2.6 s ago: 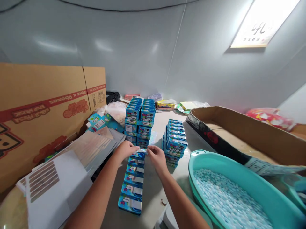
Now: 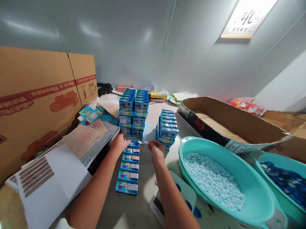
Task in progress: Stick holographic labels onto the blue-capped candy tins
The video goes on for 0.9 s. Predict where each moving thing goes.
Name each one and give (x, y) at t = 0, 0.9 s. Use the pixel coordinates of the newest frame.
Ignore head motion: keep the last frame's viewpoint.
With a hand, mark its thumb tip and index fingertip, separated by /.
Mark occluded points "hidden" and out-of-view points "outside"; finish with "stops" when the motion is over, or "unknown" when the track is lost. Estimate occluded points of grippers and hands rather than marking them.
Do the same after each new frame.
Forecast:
left hand: (129, 141)/(128, 137) (136, 138)/(136, 137)
right hand: (149, 137)/(150, 141) (144, 137)/(145, 138)

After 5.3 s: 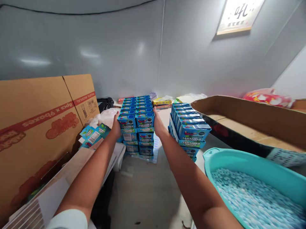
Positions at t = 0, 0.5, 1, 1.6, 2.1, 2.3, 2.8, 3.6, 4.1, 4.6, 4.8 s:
pair of blue candy tin display boxes: (136, 113) (141, 201) outside outside stops
white backing sheet with a few holographic labels: (41, 209) (41, 209) (41, 209) (41, 206) (92, 209) (91, 205) outside outside outside outside outside
full sheet of holographic labels: (72, 172) (72, 172) (72, 172) (73, 175) (52, 203) stops
left hand: (117, 108)/(128, 111) (103, 192)/(119, 180) outside outside outside outside outside/(104, 204) outside outside outside outside
right hand: (153, 105)/(145, 107) (171, 183)/(156, 177) outside/(160, 205) outside (96, 220)/(96, 213) (89, 221)/(92, 207) outside outside outside outside outside

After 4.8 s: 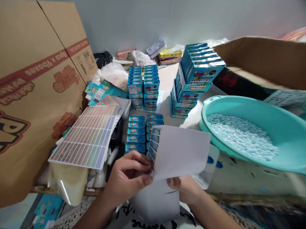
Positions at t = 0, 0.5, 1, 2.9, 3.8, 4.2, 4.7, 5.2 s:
white backing sheet with a few holographic labels: (172, 164) (164, 154) (117, 133) (164, 149) (150, 156) (142, 158) (144, 158) (144, 164)
left hand: (153, 178)/(151, 170) (145, 169)/(135, 143) (114, 148)/(112, 145) (138, 156)/(144, 152) (143, 150)/(141, 158) (139, 154)/(143, 157) (138, 155)/(134, 164) (140, 158)/(136, 167)
right hand: (168, 179)/(149, 163) (168, 171)/(159, 161) (147, 144)/(153, 119) (180, 156)/(177, 162) (152, 148)/(146, 150) (147, 148)/(141, 150) (145, 151)/(140, 143) (145, 154)/(142, 155)

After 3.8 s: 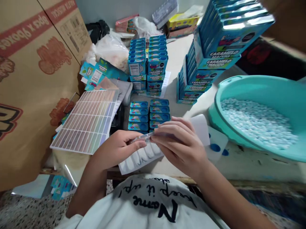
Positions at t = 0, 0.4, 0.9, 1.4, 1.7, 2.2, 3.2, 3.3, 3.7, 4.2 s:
white backing sheet with a few holographic labels: (155, 148) (147, 149) (149, 147) (150, 154) (149, 153) (148, 153) (89, 116) stops
holographic label strip: hidden hidden hidden hidden hidden hidden (184, 138) (175, 144) (157, 153) (167, 155)
left hand: (147, 141)/(144, 148) (142, 144)/(147, 147) (142, 145)/(137, 154) (144, 148)/(139, 157) (141, 148)/(136, 157) (142, 148)/(136, 157) (91, 117)/(85, 105) (146, 140)/(144, 126) (158, 139)/(158, 142) (168, 145)/(160, 137)
right hand: (157, 138)/(151, 141) (152, 139)/(145, 140) (149, 141)/(144, 133) (150, 145)/(145, 146) (148, 144)/(141, 138) (150, 143)/(145, 144) (197, 139)/(198, 128) (191, 145)/(185, 130) (208, 147)/(194, 114) (174, 162)/(170, 139)

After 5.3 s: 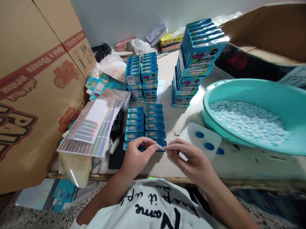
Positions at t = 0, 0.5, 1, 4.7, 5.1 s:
white backing sheet with a few holographic labels: (91, 121) (91, 121) (91, 121) hidden outside
holographic label strip: (161, 148) (164, 148) (160, 142) hidden hidden
left hand: (156, 144)/(156, 146) (159, 141)/(159, 134) (152, 137)/(154, 141) unknown
right hand: (167, 150)/(163, 152) (172, 147)/(168, 145) (166, 145)/(165, 144) unknown

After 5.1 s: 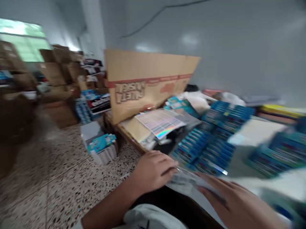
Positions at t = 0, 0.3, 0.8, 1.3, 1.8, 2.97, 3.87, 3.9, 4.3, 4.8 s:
white backing sheet with a few holographic labels: (191, 188) (212, 171) (216, 169) (211, 162) (278, 197) outside outside outside (279, 216) outside
left hand: (177, 169)/(180, 165) (192, 159)/(196, 153) (199, 165)/(210, 166) (202, 175)/(207, 179) (222, 154)/(214, 153) (223, 157)/(217, 157) (227, 169)/(239, 175) (228, 170)/(239, 175) (243, 175)/(254, 178) (268, 185)/(290, 188)

